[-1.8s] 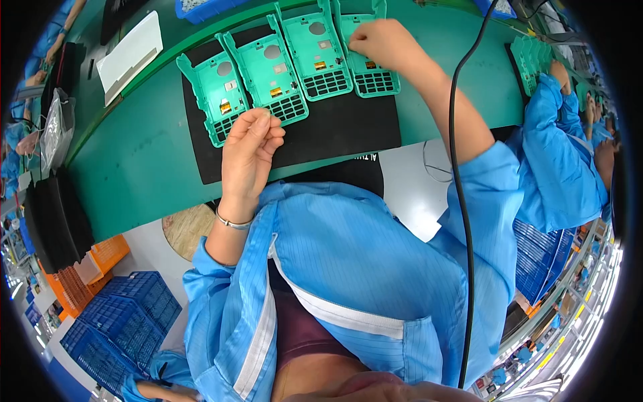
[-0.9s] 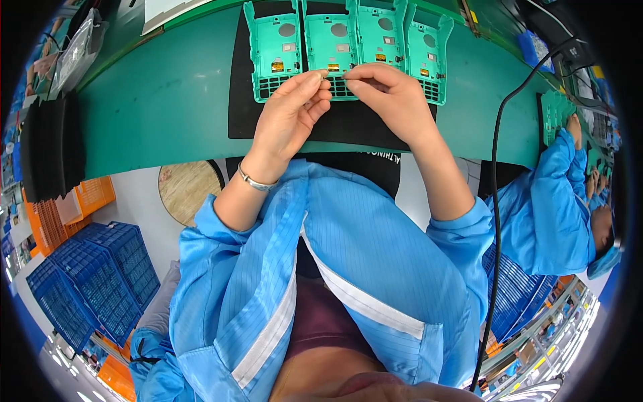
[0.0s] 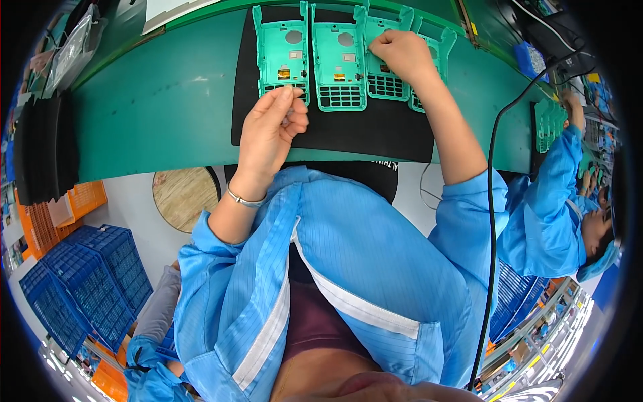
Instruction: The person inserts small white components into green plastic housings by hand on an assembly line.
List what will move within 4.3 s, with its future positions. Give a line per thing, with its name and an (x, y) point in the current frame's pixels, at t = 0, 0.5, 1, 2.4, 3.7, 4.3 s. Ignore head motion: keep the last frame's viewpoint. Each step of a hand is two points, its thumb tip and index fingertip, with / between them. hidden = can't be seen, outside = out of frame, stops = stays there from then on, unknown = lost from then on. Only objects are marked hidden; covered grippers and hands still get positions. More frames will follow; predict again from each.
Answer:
left hand: (285, 93)/(300, 89) (279, 89)/(288, 86) (276, 91)/(285, 85) (252, 114)/(267, 104) (239, 114)/(245, 103) (231, 120)/(237, 113)
right hand: (374, 47)/(377, 48) (375, 45)/(376, 44) (384, 65)/(369, 48) (320, 65)/(328, 67) (319, 69)/(324, 65) (312, 95)/(300, 83)

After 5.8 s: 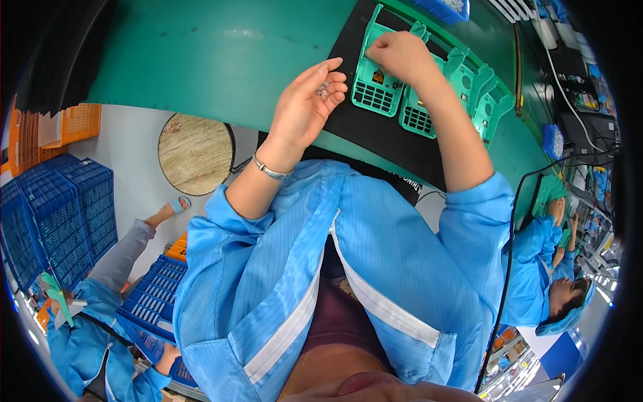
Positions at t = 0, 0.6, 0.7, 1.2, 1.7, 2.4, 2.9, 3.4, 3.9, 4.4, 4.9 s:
black foam mat: (407, 111) (407, 111) (407, 111) (459, 167) (543, 170) (566, 187) stops
green plastic housing: (382, 68) (382, 68) (382, 68) (452, 116) (567, 147) (585, 167) stops
green plastic housing: (424, 95) (424, 95) (424, 95) (479, 147) (560, 171) (577, 184) stops
green plastic housing: (461, 90) (461, 90) (461, 90) (501, 160) (558, 199) (569, 201) stops
green plastic housing: (488, 119) (488, 119) (488, 119) (517, 185) (548, 222) (559, 217) stops
handful of small white components: (323, 89) hidden hidden hidden hidden (563, 181) (556, 179) (549, 192) (540, 206) hidden hidden
left hand: (322, 67)/(339, 62) (391, 69)/(396, 65) (409, 82)/(402, 71) (532, 176)/(527, 161) (580, 213)/(579, 204) (573, 174)/(566, 161) (565, 173)/(559, 157) (557, 174)/(553, 159) (551, 187)/(550, 182) (550, 192)/(549, 183) (550, 196)/(549, 192)
right hand: (374, 54)/(379, 53) (475, 101)/(475, 83) (517, 128)/(522, 116) (556, 215)/(552, 205) (564, 241)/(563, 236) (566, 233)/(570, 230) (561, 200)/(564, 193) (555, 196)/(557, 190) (549, 197)/(550, 192) stops

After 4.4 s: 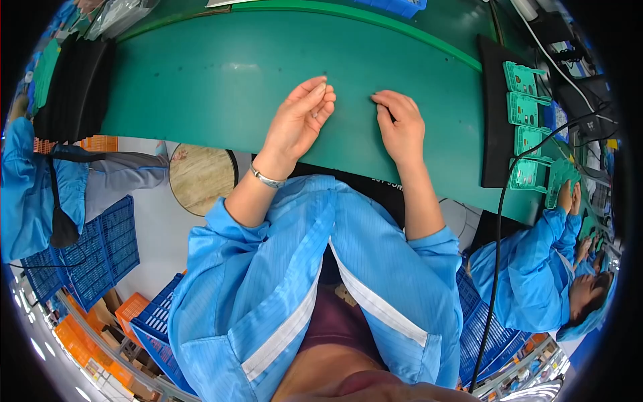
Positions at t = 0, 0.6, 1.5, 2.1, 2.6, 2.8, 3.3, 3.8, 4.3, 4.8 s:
handful of small white components: hidden hidden (324, 103) (312, 103) (295, 113) (287, 117) (293, 119) (299, 121) (318, 122) (337, 124)
small white component: hidden hidden (335, 127) (340, 117) (356, 109) (353, 110) (352, 112) (354, 107) (355, 106) (362, 91)
left hand: (316, 87)/(325, 80) (316, 91)/(323, 89) (321, 88)/(333, 82) (318, 102)/(328, 86) (300, 110)/(312, 87) (296, 124)/(304, 90) (294, 118)/(309, 95) (293, 107)/(312, 91) (303, 106)/(315, 103) (329, 106)/(347, 104)
right hand: (384, 106)/(379, 100) (382, 106)/(379, 99) (346, 125)/(344, 119) (347, 121)/(345, 116) (359, 115)/(359, 111) (355, 116)/(355, 112) (356, 117)/(355, 113) (356, 113)/(357, 109) (358, 112)/(359, 108) (375, 97)/(367, 94)

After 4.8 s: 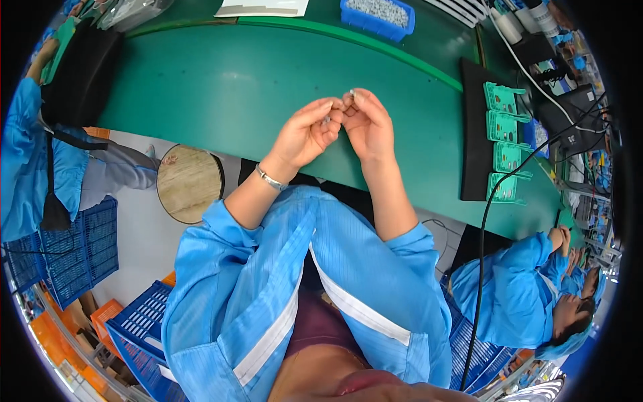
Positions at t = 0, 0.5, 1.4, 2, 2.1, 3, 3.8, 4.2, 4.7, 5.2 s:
handful of small white components: (328, 120) (322, 120) (320, 122) (319, 125) (321, 128) hidden hidden hidden hidden (256, 94)
small white component: (352, 92) (356, 98) (345, 106) (345, 112) (340, 119) (365, 123) (358, 120) (365, 104) (363, 115) (360, 127)
small white component: hidden hidden hidden hidden hidden (305, 99) (325, 132) (309, 118) (284, 98) (254, 75)
left hand: (322, 103)/(337, 102) (322, 96)/(341, 99) (321, 96)/(338, 107) (321, 98)/(340, 110) (324, 99)/(344, 112) (334, 148)/(332, 145) (324, 131)/(320, 129) (334, 123)/(330, 116) (325, 103)/(322, 114) (248, 69)/(256, 77)
right hand: (362, 98)/(356, 95) (365, 101)/(358, 98) (355, 109)/(348, 105) (354, 114)/(347, 111) (348, 119)/(343, 115) (371, 125)/(366, 122) (363, 124)/(359, 120) (371, 108)/(367, 106) (374, 136)/(372, 134) (366, 130)/(362, 128)

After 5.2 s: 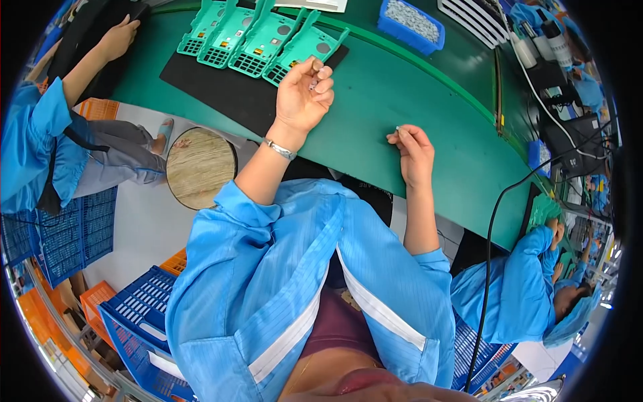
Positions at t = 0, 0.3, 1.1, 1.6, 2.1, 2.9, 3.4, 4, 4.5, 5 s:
black foam mat: (246, 80) (246, 80) (265, 77) (372, 122) (368, 120) (362, 119) stops
green plastic housing: (203, 28) (203, 28) (213, 20) (334, 66) (331, 62) stops
green plastic housing: (226, 35) (226, 35) (242, 30) (374, 84) (371, 81) (364, 80) stops
green plastic housing: (261, 42) (261, 42) (279, 38) (415, 99) (409, 94) (399, 90) stops
green plastic housing: (304, 53) (304, 53) (325, 56) (451, 121) (441, 110) (432, 105) stops
handful of small white components: (313, 84) hidden hidden hidden hidden hidden hidden (358, 103) (358, 104) hidden
left hand: (309, 59)/(316, 68) (288, 44)/(292, 60) (174, 39)/(182, 38) (291, 70)/(288, 83) (299, 68)/(308, 66) (357, 95)/(370, 96) (366, 92)/(372, 96) (353, 76)/(374, 89) (361, 80)/(381, 90) (362, 92)/(368, 91)
right hand: (403, 132)/(399, 129) (394, 125)/(393, 122) (355, 62)/(350, 60) (479, 135)/(475, 134) (458, 108)/(455, 107) (427, 99)/(426, 102) (427, 108)/(426, 103) (383, 98)/(379, 92) (375, 104)/(375, 98) (407, 82)/(404, 82)

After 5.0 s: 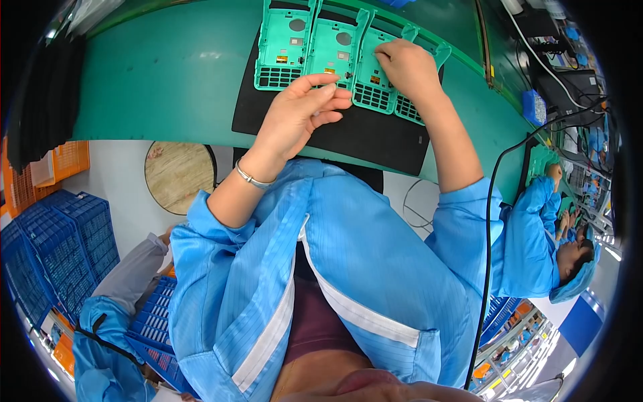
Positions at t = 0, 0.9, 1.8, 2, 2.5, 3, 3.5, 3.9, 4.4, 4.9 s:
left hand: (327, 86)/(336, 79) (288, 79)/(296, 75) (277, 70)/(288, 67) (275, 76)/(288, 68) (272, 77)/(282, 72) (266, 82)/(279, 75) (229, 69)/(247, 61) (204, 82)/(217, 76) (193, 79)/(199, 72) (208, 83)/(219, 76)
right hand: (385, 55)/(382, 54) (368, 56)/(367, 60) (374, 71)/(364, 59) (367, 73)/(359, 58) (323, 82)/(315, 70) (299, 71)/(301, 69) (311, 37)/(313, 38) (303, 55)/(311, 56) (298, 64)/(292, 49) (287, 78)/(284, 65)

